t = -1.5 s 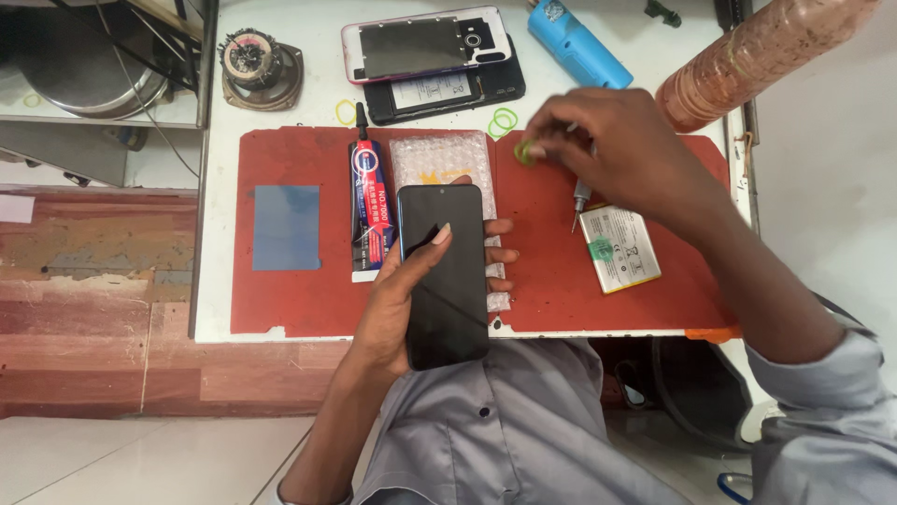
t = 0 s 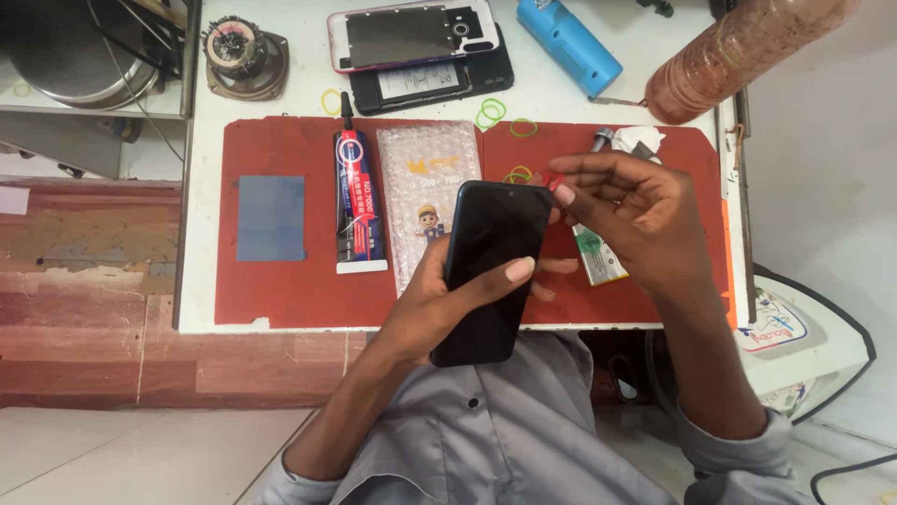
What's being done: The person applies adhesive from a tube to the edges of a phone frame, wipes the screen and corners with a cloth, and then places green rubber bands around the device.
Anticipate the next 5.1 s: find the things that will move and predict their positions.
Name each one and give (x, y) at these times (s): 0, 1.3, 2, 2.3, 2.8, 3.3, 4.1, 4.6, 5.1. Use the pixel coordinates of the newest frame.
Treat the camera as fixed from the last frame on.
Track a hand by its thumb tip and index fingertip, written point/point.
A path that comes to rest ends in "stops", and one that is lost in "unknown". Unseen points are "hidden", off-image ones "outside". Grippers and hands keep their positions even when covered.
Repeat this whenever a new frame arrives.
black smartphone: (491, 274) (450, 256) (447, 259) (444, 258) (443, 259) (441, 266) (475, 269) (474, 267) (467, 267)
bright green rubber band: hidden hidden hidden hidden hidden hidden (535, 214) (542, 196) (536, 210)
yellow rubber band: (519, 177) (518, 177) (526, 178) (522, 180) (519, 176) (520, 174) (532, 188) (541, 199) (535, 210)
pink rubber band: (556, 184) (530, 111) stops
left hand: (523, 268)/(543, 222) (468, 226)/(495, 212) (461, 227)/(493, 200) (461, 220)/(491, 194) (462, 220)/(494, 198) (459, 226)/(489, 201) (495, 245)/(529, 219) (487, 233)/(525, 210) (469, 230)/(518, 201)
right hand: (564, 193)/(557, 164) (530, 202)/(525, 185) (566, 176)/(553, 160) (543, 196)/(535, 187) (547, 198)/(535, 179) (533, 177)/(545, 175) (550, 223)/(536, 207) (559, 206)/(556, 193) (561, 204)/(548, 183)

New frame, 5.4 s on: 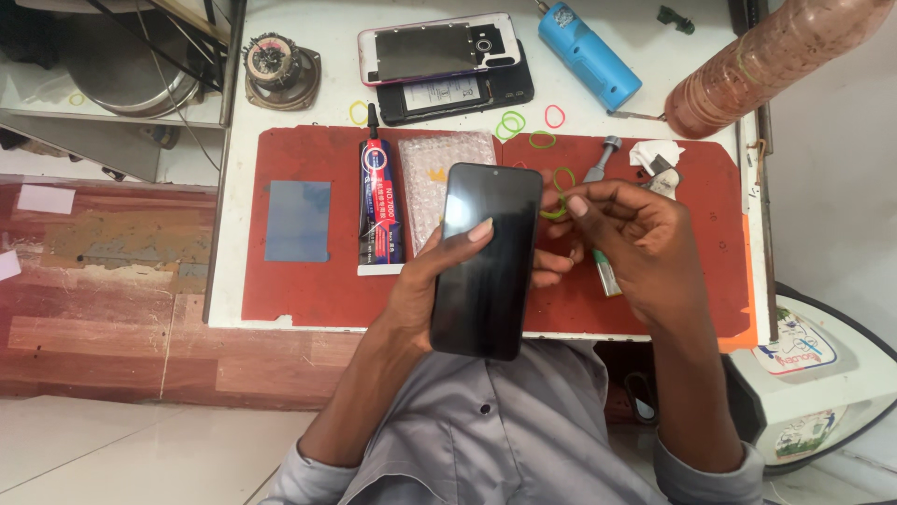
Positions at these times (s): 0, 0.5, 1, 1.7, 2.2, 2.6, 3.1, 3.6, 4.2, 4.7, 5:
black smartphone: (485, 261) (479, 262) (477, 259) (461, 256) (464, 264) (471, 246) (480, 281) (488, 308) (521, 302) (543, 308) (545, 320)
bright green rubber band: (555, 212) (559, 206) (543, 199) (519, 188) (518, 180) (536, 172) (564, 231) (578, 270) (700, 261) (603, 309) (603, 306)
yellow rubber band: (555, 208) (561, 201) (555, 197) (547, 256) stops
left hand: (485, 221)/(538, 202) (484, 227)/(533, 203) (477, 218)/(534, 202) (449, 207)/(512, 188) (456, 221)/(514, 194) (456, 202)/(525, 184) (454, 258)/(535, 215) (461, 301)/(553, 247) (539, 312)/(586, 240) (558, 336)/(587, 275) (553, 348)/(589, 284)
right hand: (578, 205)/(563, 199) (585, 197)/(572, 193) (581, 194)/(574, 182) (571, 229)/(578, 136) (576, 205)/(566, 110) (604, 205)/(601, 126) (592, 223)/(578, 199) (597, 246)/(567, 258) (702, 266)/(702, 199) (563, 385)/(565, 217) (568, 390)/(545, 244)

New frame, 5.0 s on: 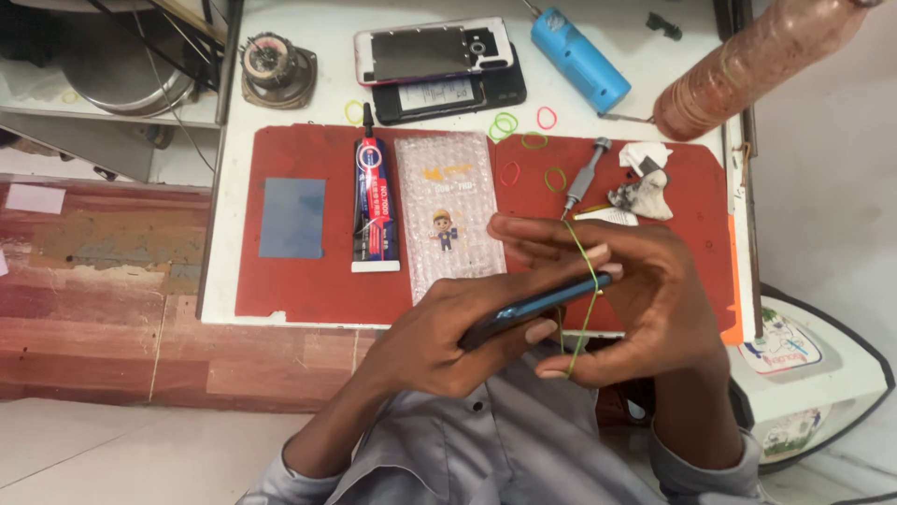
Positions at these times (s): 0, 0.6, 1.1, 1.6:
black smartphone: (533, 307) (454, 239) (454, 238) (450, 228)
bright green rubber band: (589, 292) (487, 237) (489, 233) (479, 222)
left hand: (541, 335)/(575, 272) (464, 209)/(489, 148) (462, 197)/(491, 148) (445, 186)/(495, 145)
right hand: (555, 375)/(532, 232) (507, 333)/(476, 322) (546, 293)/(504, 275) (549, 298)/(547, 253)

